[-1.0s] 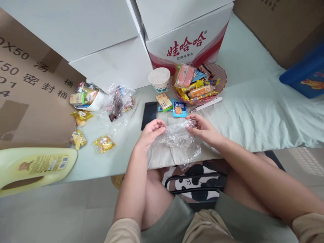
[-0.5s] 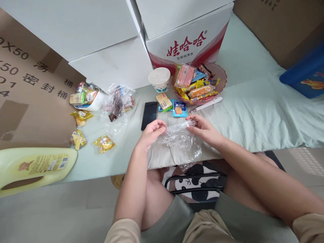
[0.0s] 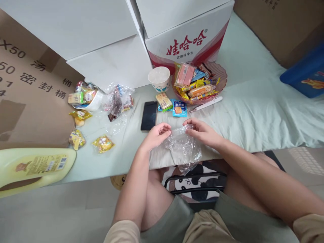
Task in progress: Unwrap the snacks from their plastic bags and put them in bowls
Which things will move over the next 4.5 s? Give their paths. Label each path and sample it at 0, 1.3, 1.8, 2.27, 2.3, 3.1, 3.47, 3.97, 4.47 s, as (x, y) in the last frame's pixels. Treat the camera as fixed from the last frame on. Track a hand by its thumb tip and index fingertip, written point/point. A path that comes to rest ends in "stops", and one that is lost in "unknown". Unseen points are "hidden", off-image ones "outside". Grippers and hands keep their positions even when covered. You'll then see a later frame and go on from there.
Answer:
clear plastic wrap: (183, 145) (182, 145) (182, 144) (183, 141) (183, 141) (179, 135) (187, 150) (180, 129) (181, 132)
left hand: (172, 132)/(170, 130) (169, 130)/(168, 129) (168, 131)/(165, 131) (168, 127)/(164, 121) (169, 129)/(165, 120) (161, 124)/(158, 117) (179, 145)/(180, 143) (176, 123)/(170, 119) (173, 127)/(171, 124)
right hand: (185, 132)/(183, 127) (184, 132)/(183, 126) (185, 131)/(184, 126) (188, 125)/(189, 121) (188, 125)/(188, 121) (186, 129)/(188, 129) (184, 135)/(181, 131) (193, 129)/(176, 120) (183, 129)/(184, 129)

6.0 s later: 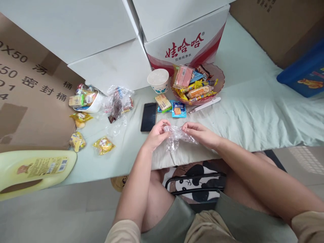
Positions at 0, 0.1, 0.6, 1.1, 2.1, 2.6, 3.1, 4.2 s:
clear plastic wrap: (176, 136) (176, 135) (180, 133) (175, 130) (153, 116) (152, 68) hidden hidden
left hand: (174, 134)/(169, 127) (175, 136)/(170, 127) (167, 129)/(162, 120) (176, 130)/(174, 124) (156, 119)/(148, 117) (151, 78)/(151, 76) (161, 85)/(160, 85) unknown
right hand: (182, 130)/(183, 133) (182, 132)/(182, 126) (183, 135)/(184, 132) (181, 131)/(180, 122) (182, 132)/(180, 135) (181, 134)/(179, 137) (181, 134)/(179, 136) (179, 136)/(180, 139)

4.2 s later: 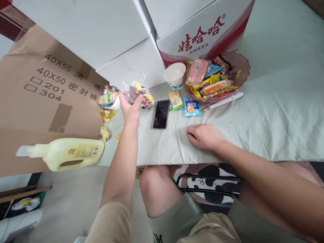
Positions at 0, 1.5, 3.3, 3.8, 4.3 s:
white rectangular bowl: (111, 101) (111, 101) (111, 101) (111, 105) (113, 111)
brown and yellow snack packets: hidden (173, 127) (163, 126) hidden hidden
clear plastic wrap: hidden (178, 122) (166, 122) hidden hidden
bunch of wrapped cracker packets: (107, 97) (107, 97) (107, 97) (107, 99) (106, 104)
right hand: (189, 133)/(191, 137) (212, 111)/(211, 105) (223, 65)/(219, 70) (117, 112)/(114, 110) (111, 115)/(112, 114)

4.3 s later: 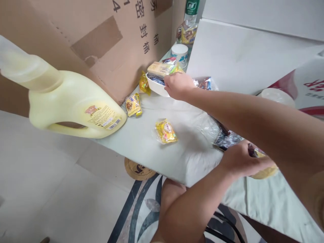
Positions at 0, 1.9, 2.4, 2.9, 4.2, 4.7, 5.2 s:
white rectangular bowl: (162, 82) (323, 126) stops
brown and yellow snack packets: hidden hidden hidden (266, 173) (317, 205) (317, 189) (297, 173)
clear plastic wrap: hidden hidden hidden (268, 169) outside (317, 188) (300, 171)
bunch of wrapped cracker packets: (163, 69) (201, 99) stops
right hand: (167, 88)/(168, 88) outside outside outside outside/(312, 177) outside/(316, 185) outside

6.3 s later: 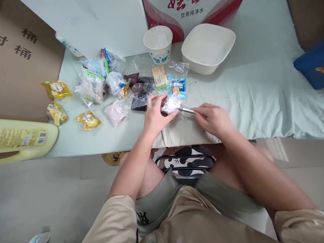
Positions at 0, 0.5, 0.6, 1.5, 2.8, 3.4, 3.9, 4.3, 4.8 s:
brown and yellow snack packets: (171, 105) (191, 114) (190, 113) (178, 112) (178, 117) (190, 114) (216, 46) (197, 54) (199, 54)
clear plastic wrap: (173, 101) (189, 107) (190, 107) (164, 107) (164, 127) (168, 132) (171, 124) (170, 124) (166, 125)
white utility knife: (192, 111) (217, 100) stops
left hand: (175, 114)/(167, 97) (165, 101)/(166, 104) (175, 111)/(171, 103) (157, 105)/(152, 99) (163, 114)/(162, 117) (161, 105)/(158, 109) (150, 102)/(148, 108) (155, 102)/(153, 108) (158, 105)/(156, 109)
right hand: (195, 113)/(190, 114) (187, 121)/(185, 112) (186, 121)/(185, 111) (220, 100)/(215, 94) (187, 132)/(189, 131) (187, 123)/(189, 110) (206, 59)/(224, 37) (184, 22)/(202, 38) (185, 117)/(180, 117)

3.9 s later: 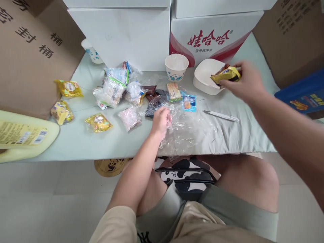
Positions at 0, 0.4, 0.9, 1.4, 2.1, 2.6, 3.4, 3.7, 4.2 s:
brown and yellow snack packets: (226, 75) (207, 78) stops
clear plastic wrap: (186, 132) (187, 132) (181, 133) (187, 127) (190, 127) (188, 128) (193, 151) (199, 151) (189, 134)
left hand: (169, 110)/(167, 115) (174, 111)/(172, 116) (175, 114)/(173, 117) (193, 140)/(197, 142) (173, 129)/(176, 122) (168, 124)/(166, 124) (184, 120)/(180, 123) (176, 108)/(176, 113) (177, 112)/(171, 108)
right hand: (219, 82)/(231, 70) (200, 55)/(211, 67) (199, 126)/(195, 126) (197, 138)/(196, 132) (207, 128)/(206, 131) (221, 121)/(220, 125) (199, 139)/(192, 125) (195, 138)/(197, 140) (197, 123)/(195, 121)

